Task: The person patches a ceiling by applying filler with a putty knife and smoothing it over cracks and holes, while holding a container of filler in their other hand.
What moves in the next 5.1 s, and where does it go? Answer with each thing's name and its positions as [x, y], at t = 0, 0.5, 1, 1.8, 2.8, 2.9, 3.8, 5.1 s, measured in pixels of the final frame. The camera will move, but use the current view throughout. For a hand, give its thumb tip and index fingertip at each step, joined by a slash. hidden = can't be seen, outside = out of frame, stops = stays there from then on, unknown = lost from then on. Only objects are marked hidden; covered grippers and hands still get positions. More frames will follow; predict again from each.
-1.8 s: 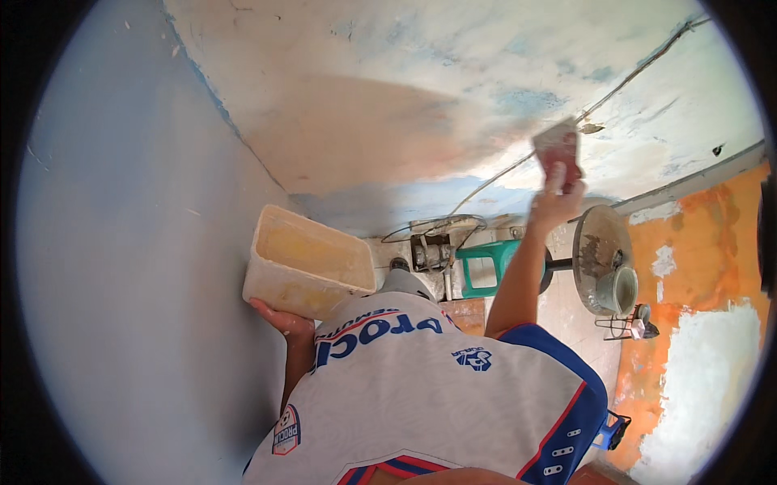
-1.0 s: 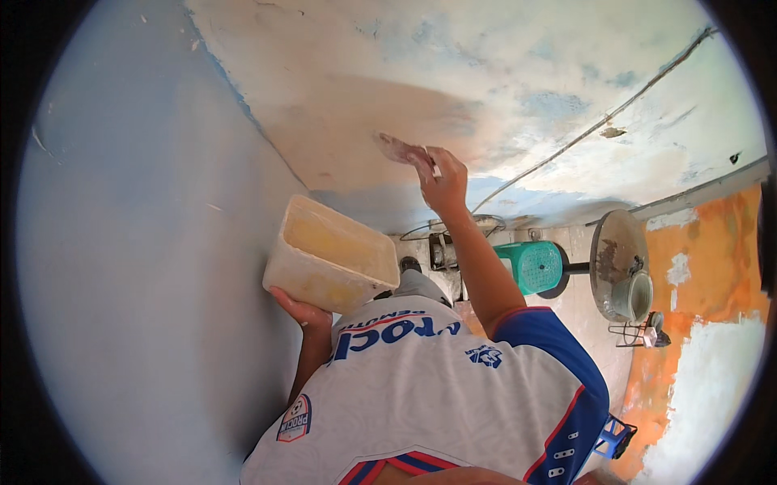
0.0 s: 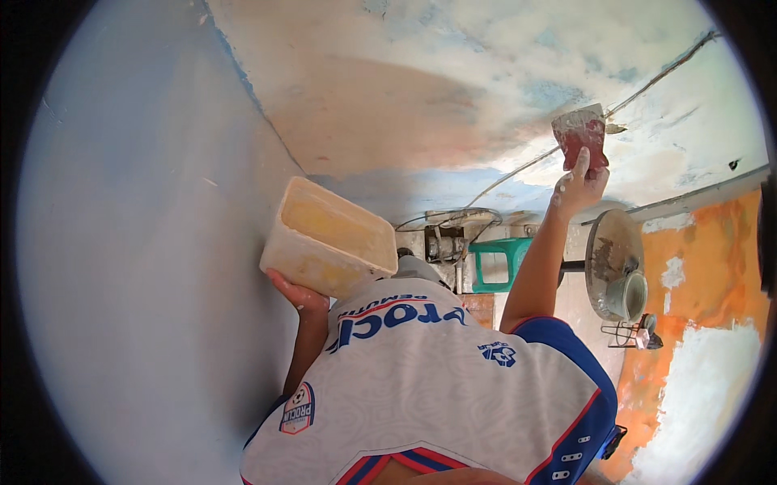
cream plastic filler tub: [328, 238] [326, 240] [326, 240] [328, 236] [341, 248] [342, 253] [340, 261] [314, 259]
red putty knife: [582, 137] [486, 109] [409, 117] [561, 111] [458, 130] [523, 131] [521, 128] [324, 143]
left hand: [264, 271]/[280, 239] [263, 272]/[280, 239] [262, 272]/[280, 236] [265, 275]/[275, 238] [288, 293]/[291, 252] [290, 300]/[293, 257] [290, 308]/[294, 269] [260, 303]/[269, 264]
right hand: [585, 149]/[588, 147] [492, 112]/[494, 106] [426, 120]/[432, 112] [570, 120]/[572, 117] [467, 135]/[468, 132] [526, 134]/[529, 131] [532, 139]/[529, 132] [329, 151]/[344, 153]

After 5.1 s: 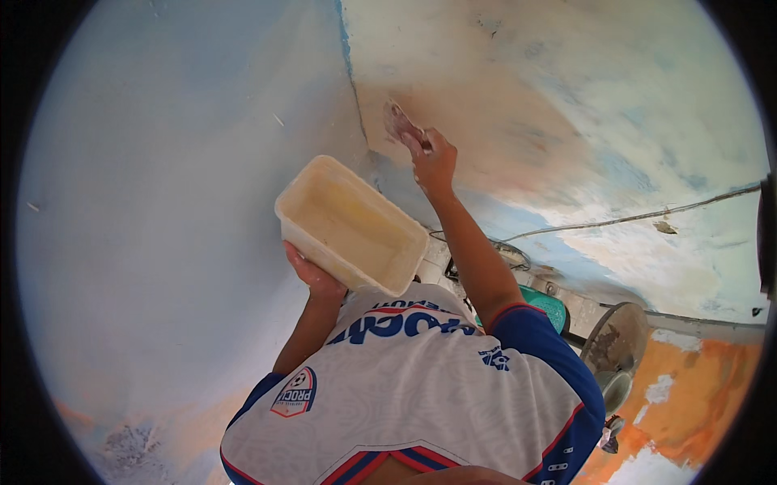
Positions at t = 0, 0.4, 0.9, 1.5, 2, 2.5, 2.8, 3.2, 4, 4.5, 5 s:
cream plastic filler tub: [351, 226] [349, 225] [355, 227] [375, 216] [372, 209] [365, 203] stops
red putty knife: [404, 127] [485, 133] [481, 128] [468, 166] [586, 205] [506, 171] [553, 202] [491, 148] [569, 190] [525, 163] [467, 170]
left hand: [284, 243]/[309, 212] [286, 233]/[311, 204] [293, 226]/[317, 200] [309, 207]/[340, 186] [307, 203]/[334, 182] [299, 198]/[329, 178] [302, 202]/[331, 182] [299, 199]/[326, 179] [298, 199]/[325, 179] [299, 195]/[327, 174] [303, 194]/[332, 174]
right hand: [406, 136]/[419, 144] [491, 146]/[497, 147] [487, 135]/[496, 132] [478, 172]/[483, 169] [591, 219]/[596, 217] [509, 177]/[515, 176] [551, 218]/[556, 218] [496, 155]/[501, 150] [575, 200]/[580, 200] [530, 171]/[534, 172] [468, 176]/[472, 172]

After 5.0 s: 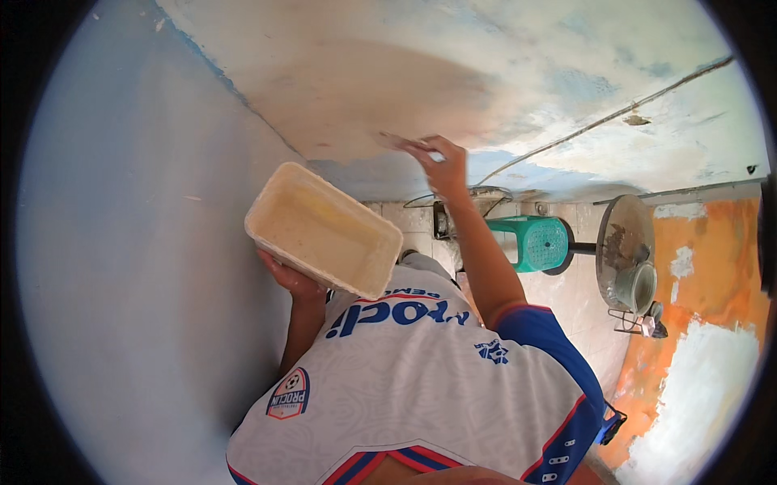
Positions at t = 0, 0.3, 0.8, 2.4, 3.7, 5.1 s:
cream plastic filler tub: [323, 230] [323, 231] [322, 232] [323, 225] [322, 232] [360, 242]
red putty knife: [407, 143] [510, 114] [421, 121] [464, 139] [509, 132] [512, 129]
left hand: [259, 248]/[276, 213] [259, 248]/[276, 212] [260, 248]/[279, 214] [259, 246]/[279, 211] [259, 253]/[274, 218] [300, 270]/[317, 234]
right hand: [411, 149]/[414, 142] [520, 122]/[525, 119] [435, 127]/[441, 123] [476, 143]/[477, 139] [518, 146]/[521, 142] [514, 136]/[520, 130]

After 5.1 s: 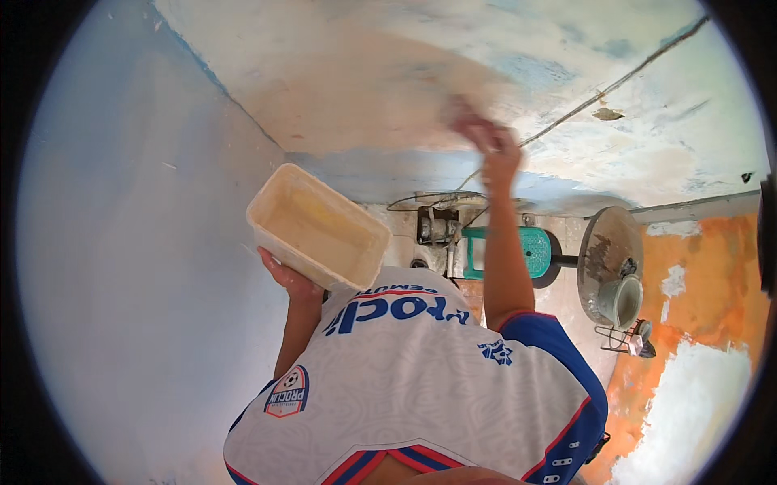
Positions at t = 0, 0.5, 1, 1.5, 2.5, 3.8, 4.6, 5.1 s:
cream plastic filler tub: [318, 228] [347, 249] [381, 260] [381, 262] [342, 216] [309, 192] [297, 182] [305, 172]
red putty knife: [471, 124] [592, 111] [557, 86] [556, 76] [550, 94] [316, 197] [319, 217] [365, 167]
left hand: [259, 249]/[280, 218] [293, 278]/[307, 244] [328, 293]/[338, 257] [330, 297]/[339, 259] [281, 227]/[308, 200] [225, 211]/[258, 168] [228, 219]/[251, 177] [237, 199]/[263, 162]
right hand: [473, 130]/[480, 124] [595, 121]/[597, 119] [564, 96]/[569, 100] [563, 86]/[572, 81] [559, 101]/[563, 100] [325, 210]/[333, 208] [356, 230]/[361, 231] [378, 184]/[392, 186]

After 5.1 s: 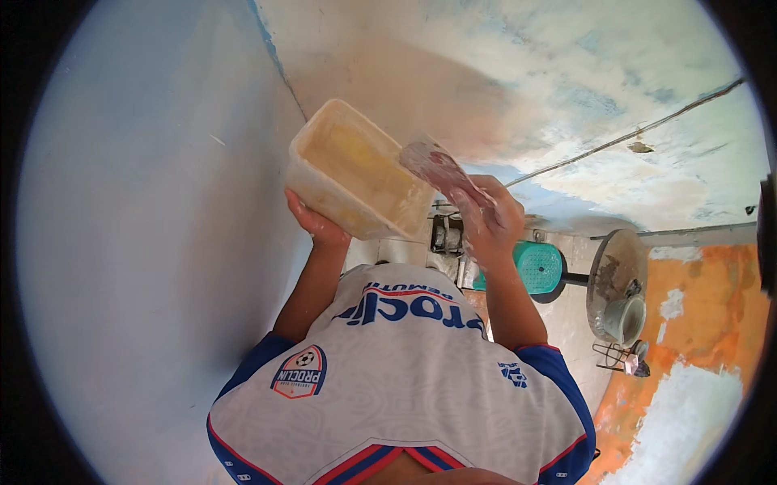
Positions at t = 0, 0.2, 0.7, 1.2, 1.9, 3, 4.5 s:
cream plastic filler tub: [361, 170] [358, 162] [360, 150] [347, 179] [338, 190] [331, 201] [337, 211]
red putty knife: [444, 176] [445, 174] [497, 116] [558, 131] [496, 111] [569, 126] [451, 140]
left hand: [283, 190]/[313, 153] [293, 181]/[321, 152] [296, 167]/[325, 136] [286, 193]/[309, 164] [283, 204]/[306, 176] [276, 214]/[299, 188] [287, 221]/[310, 195]
right hand: [455, 194]/[470, 198] [456, 189]/[470, 190] [509, 134]/[514, 135] [562, 143]/[563, 141] [507, 115]/[509, 110] [581, 133]/[579, 128] [459, 145]/[460, 137]

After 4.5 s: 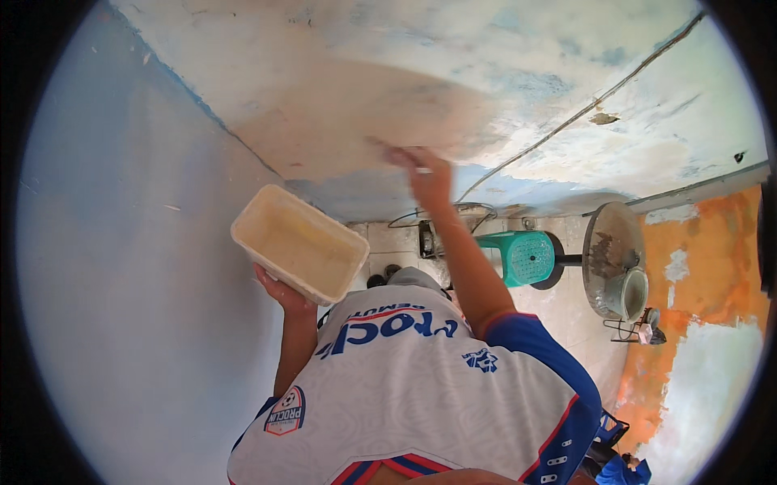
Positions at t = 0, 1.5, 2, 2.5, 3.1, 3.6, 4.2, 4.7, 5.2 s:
red putty knife: [396, 154] [460, 86] [336, 110] [395, 143] [433, 138] [578, 119] [589, 126] [590, 121] [597, 121]
left hand: [254, 263]/[272, 234] [268, 266]/[282, 227] [262, 279]/[272, 240] [269, 267]/[283, 234] [270, 269]/[287, 235] [270, 280]/[282, 249] [268, 260]/[286, 230] [263, 249]/[280, 220] [259, 253]/[276, 227]
right hand: [405, 157]/[404, 148] [471, 84]/[476, 78] [344, 126]/[351, 118] [397, 146]/[401, 145] [434, 138]/[434, 134] [591, 131]/[590, 129] [600, 134]/[602, 133] [599, 126]/[600, 128] [610, 129]/[612, 133]

